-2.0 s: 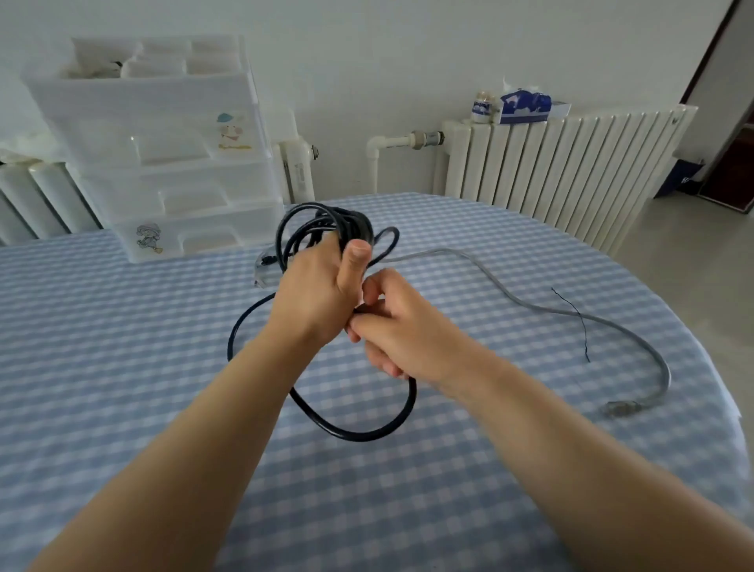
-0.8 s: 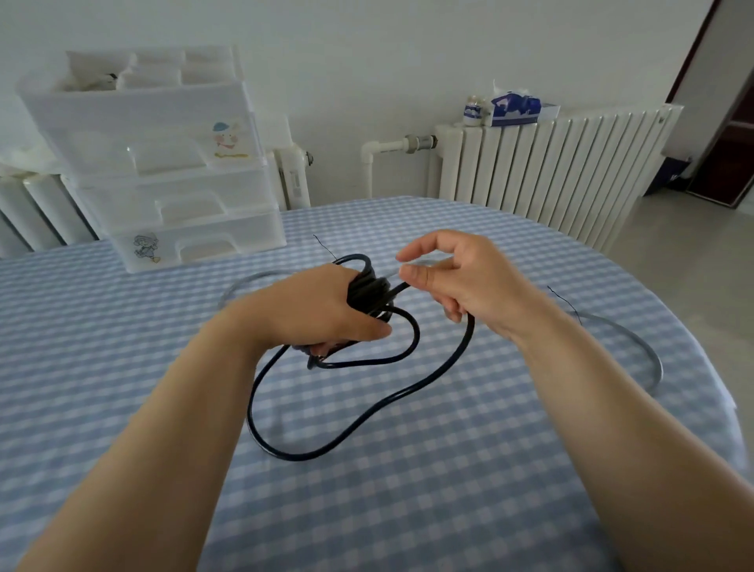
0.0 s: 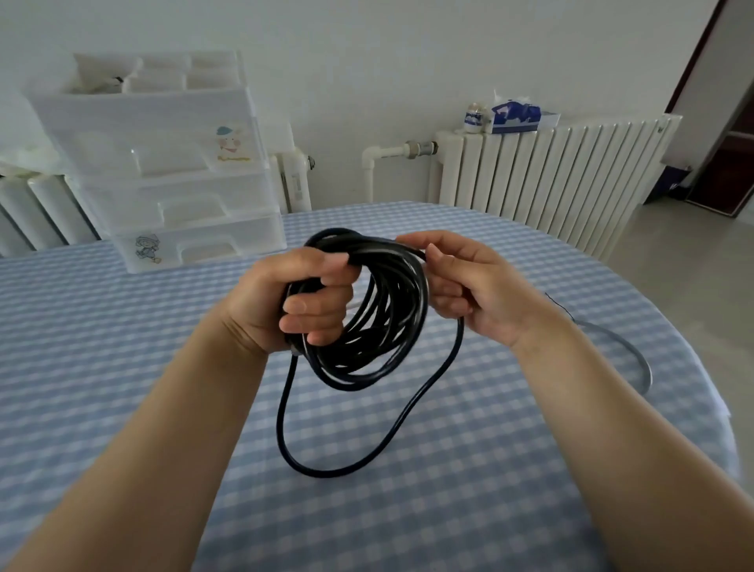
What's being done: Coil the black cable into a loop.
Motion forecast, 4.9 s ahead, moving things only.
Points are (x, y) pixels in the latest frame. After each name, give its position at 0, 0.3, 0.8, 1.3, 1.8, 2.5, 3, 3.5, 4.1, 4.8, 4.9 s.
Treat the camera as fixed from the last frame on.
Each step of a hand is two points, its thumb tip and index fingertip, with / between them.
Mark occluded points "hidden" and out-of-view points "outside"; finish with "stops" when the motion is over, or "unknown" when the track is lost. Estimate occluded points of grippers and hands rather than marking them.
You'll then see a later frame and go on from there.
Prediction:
black network cable: (357, 309) (316, 241) (303, 245) (297, 218) (324, 249) (367, 273) (353, 317) (339, 331) (327, 305) (282, 266) (277, 266)
left hand: (357, 265)/(329, 286) (283, 198)/(272, 224) (261, 205)/(257, 235) (339, 197)/(331, 246) (313, 208)/(320, 278) (390, 296)/(366, 298) (354, 296)/(307, 302) (341, 294)/(332, 306) (321, 261)/(311, 279) (225, 220)/(247, 248) (218, 219)/(247, 249)
right hand: (423, 252)/(399, 246) (388, 266)/(367, 259) (362, 335)/(355, 327) (354, 329)/(348, 316) (351, 310)/(339, 253) (425, 251)/(419, 277) (407, 257)/(393, 255) (385, 286)/(386, 287) (381, 301)/(384, 328) (366, 345)/(326, 338) (346, 368)/(321, 344)

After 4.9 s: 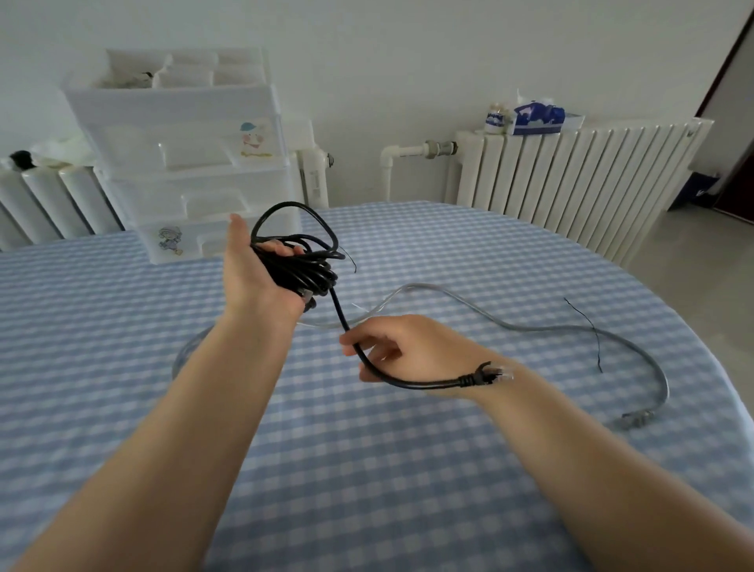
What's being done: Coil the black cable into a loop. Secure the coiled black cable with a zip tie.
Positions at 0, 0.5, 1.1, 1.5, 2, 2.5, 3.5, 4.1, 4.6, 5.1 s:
black network cable: (298, 262) (373, 274) (406, 329) (402, 337) (414, 337) (401, 370) (413, 350) (431, 349) (422, 337) (424, 360)
thin black twist tie: (594, 328) (594, 328) (594, 328) (594, 328) (594, 328) (594, 328) (594, 328) (568, 304) (551, 288) (424, 309)
left hand: (242, 213)/(270, 243) (353, 223)/(381, 304) (434, 287)/(399, 313) (412, 276)/(391, 305) (393, 246)/(408, 312) (427, 307)/(396, 341) (424, 340)/(408, 337) (412, 331)/(406, 333) (402, 322)/(393, 328) (412, 328)/(397, 335)
right hand: (362, 366)/(338, 340) (366, 307)/(369, 311) (439, 245)/(453, 237) (401, 280)/(393, 252) (413, 268)/(420, 276) (405, 369)/(392, 284) (424, 322)/(425, 320) (506, 252)/(533, 246) (538, 273)/(535, 280) (405, 323)/(412, 316)

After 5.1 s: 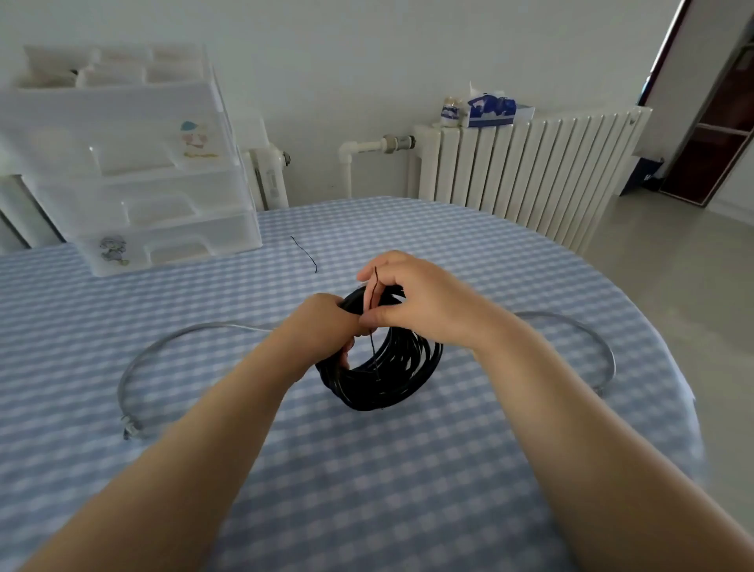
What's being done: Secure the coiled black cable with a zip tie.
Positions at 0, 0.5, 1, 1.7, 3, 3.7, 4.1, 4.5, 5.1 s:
black network cable: (382, 356) (377, 363) (365, 362) (370, 349) (368, 346) (370, 358) (370, 359) (379, 365) (384, 377)
thin black twist tie: (371, 307) (378, 290) (374, 292) (360, 269) (356, 268) (356, 277) (356, 282) (354, 287) hidden
left hand: (370, 325)/(355, 334) (374, 345)/(366, 345) (361, 330)/(365, 326) (382, 287)/(382, 304) (355, 266)/(370, 272) (365, 275)/(371, 275) (370, 287)/(365, 286) (361, 284)/(358, 295) (362, 300)/(353, 326)
right hand: (359, 321)/(366, 314) (359, 320)/(345, 290) (348, 308)/(342, 286) (356, 293)/(371, 286) (338, 311)/(363, 275) (340, 312)/(345, 321) (334, 314)/(351, 314) (336, 316)/(367, 321) (333, 337)/(369, 334)

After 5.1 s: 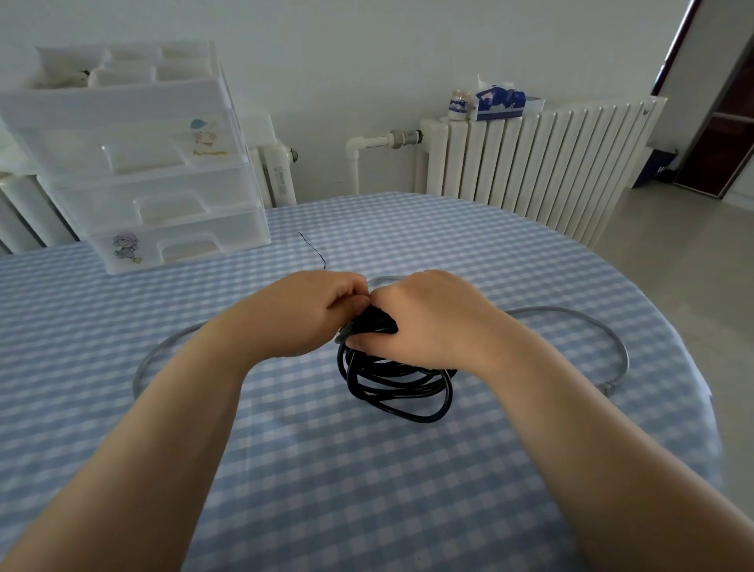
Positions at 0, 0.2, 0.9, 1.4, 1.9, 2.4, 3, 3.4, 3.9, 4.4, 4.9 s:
black network cable: (394, 372) (404, 375) (374, 345) (354, 323) (374, 317) (402, 237) (397, 307) (413, 334) (386, 323) (387, 248) (361, 254)

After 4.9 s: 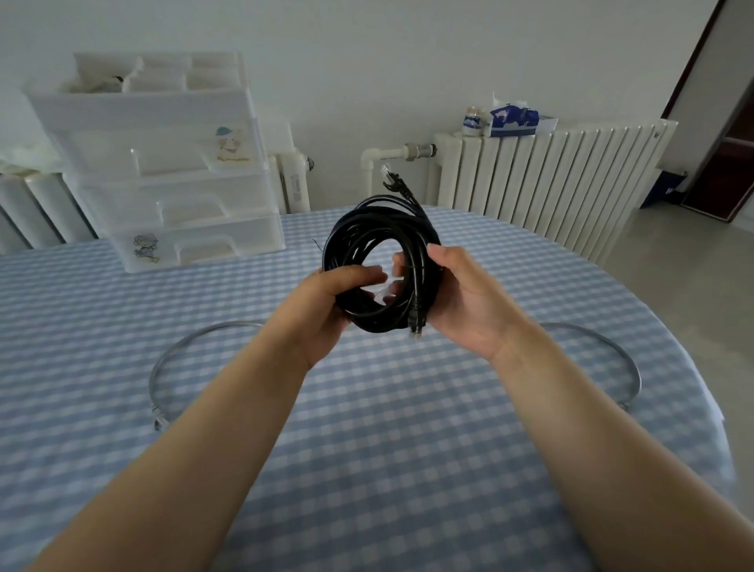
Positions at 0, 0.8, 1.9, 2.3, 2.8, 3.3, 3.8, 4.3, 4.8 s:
black network cable: (382, 264) (378, 354) (335, 320) (335, 321) (330, 324) (351, 353) (377, 369) (395, 350) (388, 346)
thin black twist tie: (318, 245) (318, 245) (307, 202) (303, 190) (300, 267) (323, 308) (370, 294) (408, 293) (409, 290)
left hand: (382, 277)/(383, 272) (364, 308)/(352, 302) (321, 315)/(311, 322) (326, 312)/(314, 319) (334, 283)/(321, 315) (361, 303)/(326, 341) (404, 326)/(372, 342) (421, 328)/(405, 304) (420, 323)/(409, 307)
right hand: (422, 246)/(393, 257) (388, 308)/(391, 305) (356, 271)/(353, 275) (342, 220)/(337, 225) (338, 292)/(336, 298) (333, 326)/(341, 245) (361, 338)/(364, 315) (374, 358)/(387, 304) (369, 325)/(388, 295)

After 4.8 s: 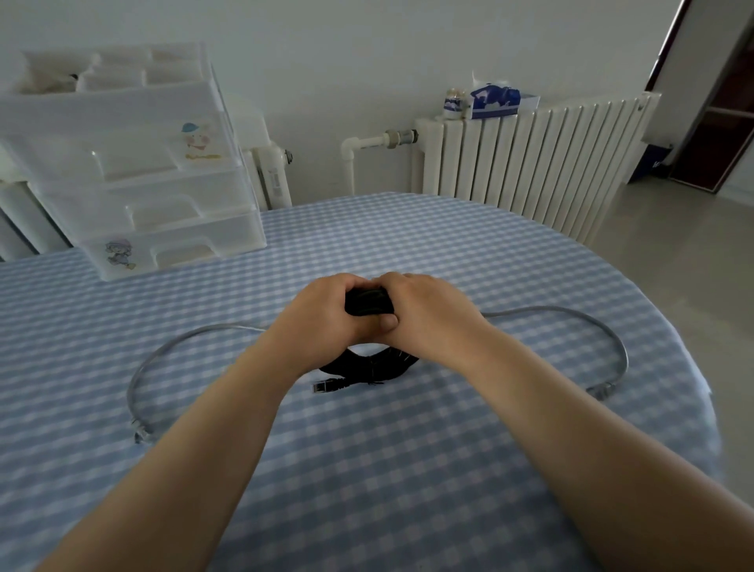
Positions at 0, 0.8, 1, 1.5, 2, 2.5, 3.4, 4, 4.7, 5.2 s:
black network cable: (370, 342) (363, 330) (366, 332) (383, 321) (373, 323) (380, 324) (375, 322) (378, 331) (376, 330) (391, 313)
thin black twist tie: (380, 285) (374, 279) (374, 280) hidden hidden hidden hidden (365, 299) hidden hidden
left hand: (401, 317)/(390, 301) (366, 288)/(380, 280) (368, 286)/(378, 271) (379, 283)/(367, 276) (377, 287)/(369, 294) (367, 289)/(353, 308) (360, 285)/(347, 302) (373, 300)/(348, 325) (371, 294)/(355, 321) (375, 278)/(366, 312)
right hand: (349, 322)/(369, 289) (349, 321)/(374, 291) (380, 309)/(387, 296) (345, 343)/(367, 315) (350, 341)/(365, 313) (362, 332)/(378, 303) (349, 328)/(377, 316) (354, 335)/(372, 316) (369, 330)/(388, 304) (365, 319)/(397, 299)

